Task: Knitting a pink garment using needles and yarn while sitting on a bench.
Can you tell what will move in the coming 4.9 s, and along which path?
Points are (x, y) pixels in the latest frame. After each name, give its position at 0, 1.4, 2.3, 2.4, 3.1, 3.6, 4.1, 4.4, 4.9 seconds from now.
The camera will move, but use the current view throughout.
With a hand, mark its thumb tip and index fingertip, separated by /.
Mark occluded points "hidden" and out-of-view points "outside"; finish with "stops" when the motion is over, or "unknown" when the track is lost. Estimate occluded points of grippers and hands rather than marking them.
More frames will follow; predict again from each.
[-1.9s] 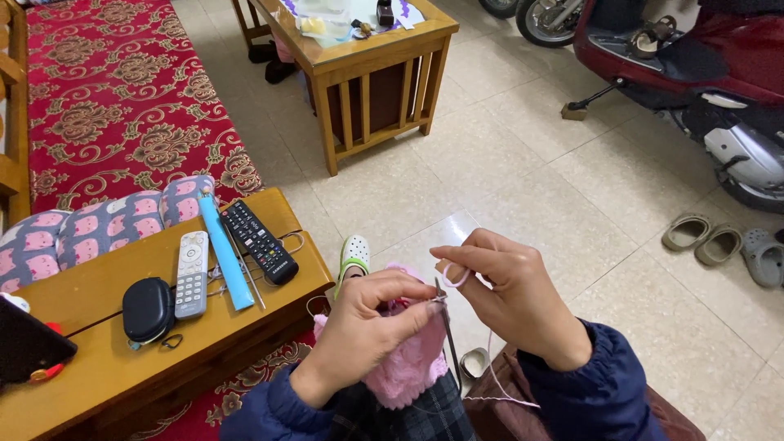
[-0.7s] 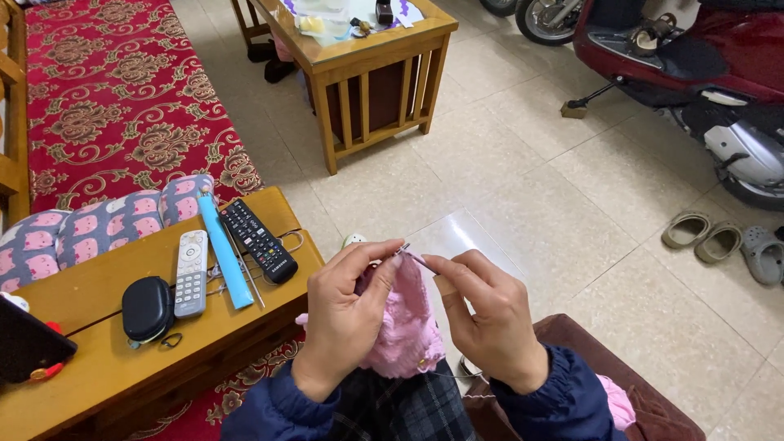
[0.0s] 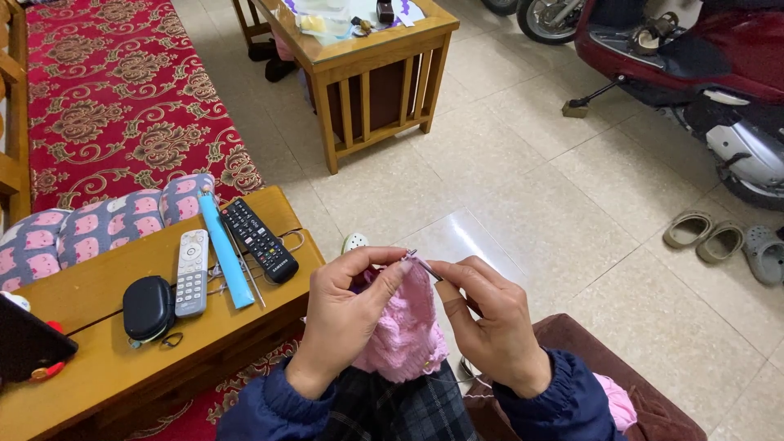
pink knitted garment: (402, 328) (400, 332) (399, 337) (399, 336) (386, 341) (379, 336) stops
metal knitting needle: (431, 272) (430, 274) (426, 276) (426, 275) (432, 329) (415, 333) (413, 328) (414, 329) (416, 334)
metal knitting needle: (408, 256) (407, 262) (410, 265) (410, 263) (398, 285) (386, 286) (382, 280) (385, 281) (390, 286)
left hand: (409, 266)/(412, 257) (410, 271)/(413, 262) (410, 276)/(416, 265) (410, 274)/(416, 264) (395, 281)/(398, 270) (385, 273)/(389, 268) (381, 272)/(386, 265) (383, 270)/(388, 265) (389, 275)/(393, 271)
right hand: (441, 283)/(426, 265) (445, 286)/(427, 266) (449, 289)/(425, 265) (447, 290)/(423, 264) (476, 257)/(450, 283) (469, 286)/(455, 280) (477, 302)/(451, 274) (459, 298)/(460, 278) (483, 281)/(467, 265)

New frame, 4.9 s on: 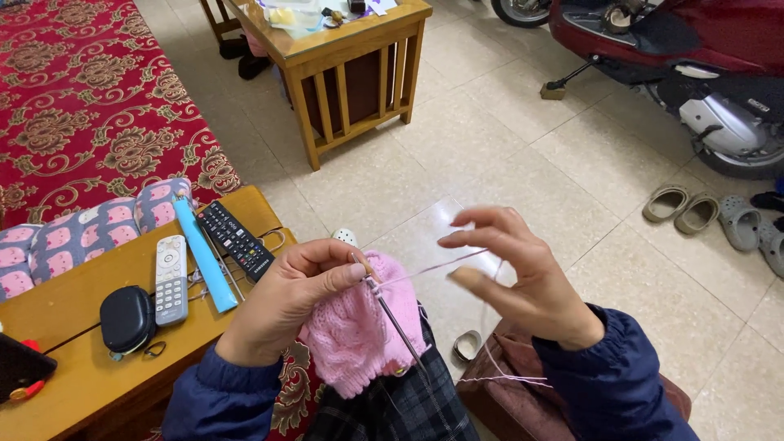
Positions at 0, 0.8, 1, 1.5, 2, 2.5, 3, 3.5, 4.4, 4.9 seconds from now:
pink knitted garment: (361, 330) (366, 336) (376, 335) (389, 330) (387, 330) (383, 325) (389, 344) (383, 338) (391, 340) (384, 332)
metal knitting needle: (397, 325) (407, 310) (415, 293) (417, 276) (417, 271) (406, 263) (427, 296) (412, 274) (417, 293) (418, 261)
metal knitting needle: (368, 279) (388, 279) (399, 273) (400, 261) (399, 269) (391, 254) (419, 289) (396, 272) (403, 278) (400, 268)
left hand: (366, 268)/(371, 263) (384, 275)/(388, 271) (394, 278)/(400, 267) (402, 272)/(404, 259) (401, 274)/(409, 269) (389, 266)/(396, 255) (414, 293)/(421, 288) (395, 279)/(405, 266) (404, 287)/(408, 272) (398, 279)/(407, 265)
right hand: (459, 268)/(443, 253) (414, 329)/(412, 282) (411, 304)/(407, 239) (425, 304)/(418, 254) (443, 278)/(412, 254) (448, 279)/(410, 256) (413, 318)/(398, 255) (433, 280)/(406, 251) (409, 317)/(401, 252) (434, 277)/(410, 248)

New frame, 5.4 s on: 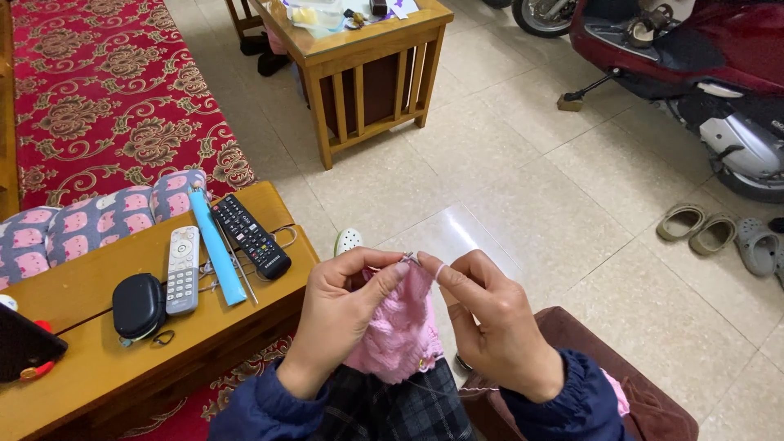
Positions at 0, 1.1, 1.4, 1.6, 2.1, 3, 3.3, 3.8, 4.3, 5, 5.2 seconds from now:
pink knitted garment: (397, 328) (402, 323) (401, 322) (399, 323) (395, 343) (396, 339) (389, 330) (386, 329) (343, 394) (329, 381) (344, 379)
metal knitting needle: (423, 265) (425, 266) (423, 270) (420, 272) (427, 286) (426, 279) (427, 265) (400, 265) (361, 296) (368, 294) (379, 298)
metal knitting needle: (405, 258) (410, 262) (410, 265) (410, 271) (419, 286) (408, 269) (406, 263) (388, 253) (356, 312) (345, 285) (366, 295)
left hand: (406, 269)/(409, 263) (410, 272)/(411, 255) (409, 275)/(411, 263) (411, 278)/(411, 275) (419, 296)/(427, 289) (407, 276)/(412, 270) (403, 277)/(413, 263) (387, 269)/(391, 256) (357, 329)/(362, 312) (342, 293)/(358, 285) (365, 303)/(378, 293)
right hand: (446, 287)/(422, 256) (443, 285)/(429, 260) (442, 288)/(424, 261) (446, 290)/(425, 266) (437, 314)/(430, 264) (447, 291)/(428, 267) (449, 283)/(429, 256) (428, 289)/(409, 261) (380, 325)/(373, 276) (400, 310)/(372, 270) (403, 309)/(377, 265)

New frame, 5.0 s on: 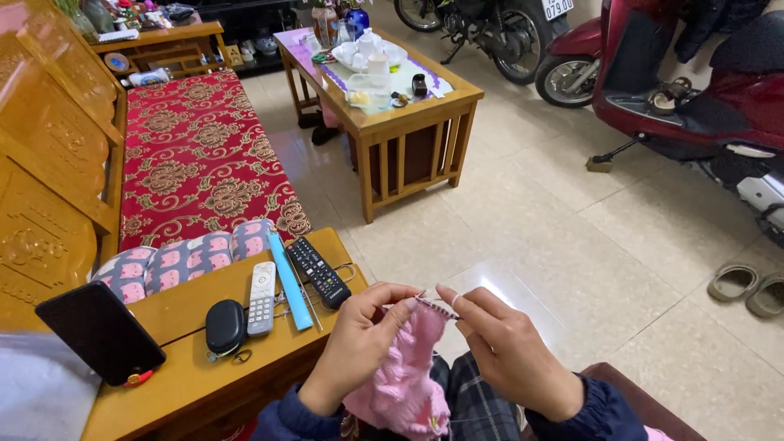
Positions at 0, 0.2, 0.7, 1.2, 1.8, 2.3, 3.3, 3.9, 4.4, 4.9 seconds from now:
pink knitted garment: (404, 377) (415, 378) (413, 375) (418, 392) (419, 372) (417, 368) (422, 375) (422, 368) (424, 369) (428, 376)
metal knitting needle: (435, 307) (443, 311) (435, 305) (459, 340) (451, 313) (442, 309) (454, 320) (455, 304) (448, 310) (454, 321)
metal knitting needle: (418, 296) (434, 307) (428, 297) (451, 335) (435, 301) (436, 299) (443, 306) (438, 307) (440, 304) (448, 310)
left hand: (416, 302)/(427, 298) (433, 313)/(443, 307) (425, 308)/(431, 300) (455, 339)/(456, 338) (433, 308)/(438, 296) (426, 304)/(437, 300) (437, 313)/(442, 299) (434, 312)/(440, 314) (427, 304)/(431, 306) (449, 334)/(449, 330)
right hand: (461, 322)/(438, 287) (464, 322)/(442, 283) (462, 328)/(441, 299) (448, 359)/(433, 301) (466, 330)/(451, 297) (476, 323)/(449, 304) (469, 340)/(457, 298) (477, 326)/(458, 296) (483, 331)/(456, 305) (473, 334)/(454, 293)

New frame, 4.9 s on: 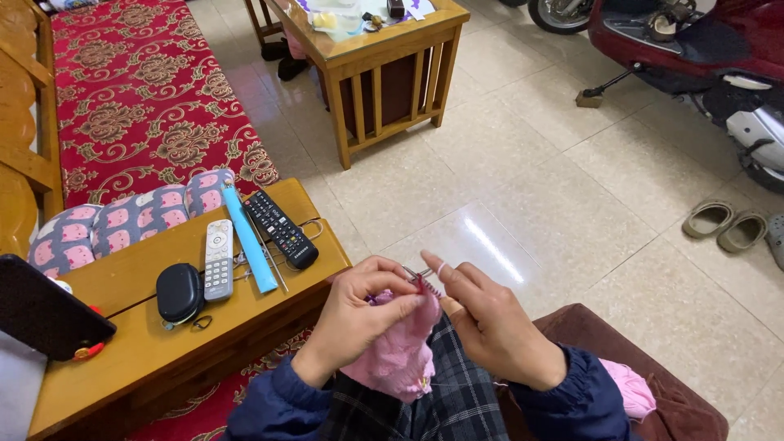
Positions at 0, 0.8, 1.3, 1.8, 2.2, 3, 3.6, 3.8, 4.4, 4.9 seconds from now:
pink knitted garment: (397, 345) (394, 364) (392, 340) (396, 349) (388, 352) (396, 346) (387, 343) (385, 344) (389, 353) (394, 349)
metal knitting needle: (426, 285) (442, 294) (426, 282) (430, 297) (423, 298) (431, 276) (412, 287) (413, 296) (424, 306) (420, 279)
metal knitting needle: (420, 274) (428, 293) (416, 270) (425, 285) (417, 294) (420, 282) (401, 281) (404, 287) (414, 298) (412, 287)
left hand: (421, 300)/(421, 296) (444, 313)/(437, 305) (403, 281)/(414, 275) (420, 295)/(426, 287) (419, 299)/(422, 299) (411, 295)/(414, 283) (394, 287)/(403, 283) (397, 291)/(405, 292) (407, 311)/(415, 304) (409, 300)/(411, 286)
right hand: (447, 298)/(426, 255) (429, 329)/(420, 270) (465, 299)/(430, 276) (442, 306)/(423, 292) (439, 317)/(435, 300) (448, 305)/(433, 263) (463, 306)/(425, 285) (469, 313)/(420, 294) (438, 325)/(424, 289) (443, 311)/(425, 274)

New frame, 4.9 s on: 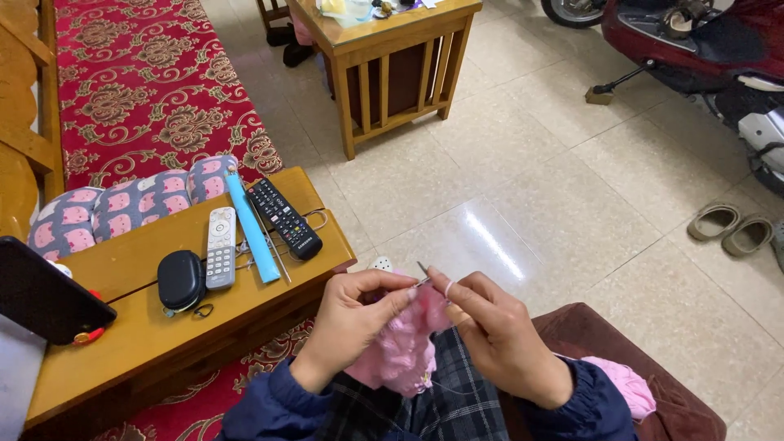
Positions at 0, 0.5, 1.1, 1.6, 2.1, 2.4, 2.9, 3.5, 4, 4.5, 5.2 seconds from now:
pink knitted garment: (401, 345) (396, 350) (401, 341) (400, 351) (394, 341) (396, 341) (404, 362) (397, 346) stops
metal knitting needle: (429, 274) (438, 290) (428, 284) (432, 297) (429, 279) (415, 284) (445, 306) (427, 280) (418, 282) (430, 292) (428, 280)
metal knitting needle: (420, 283) (423, 291) (414, 273) (422, 287) (414, 279) (408, 272) (441, 317) (417, 289) (408, 268) (425, 283) (418, 283)
left hand: (417, 295)/(419, 282) (419, 304)/(430, 293) (415, 286)/(416, 278) (422, 303)/(425, 294) (409, 290)/(419, 279) (402, 281)/(409, 275) (434, 318)/(440, 315) (415, 296)/(425, 288) (402, 280)/(407, 277) (419, 295)/(421, 283) (415, 293)/(423, 283)
right hand: (451, 308)/(434, 270) (442, 323)/(452, 270) (451, 312)/(427, 273) (436, 335)/(429, 273) (454, 304)/(430, 273) (460, 312)/(421, 278) (434, 338)/(421, 274) (450, 305)/(426, 270) (455, 314)/(422, 276) (438, 326)/(435, 270) (460, 309)/(429, 272)

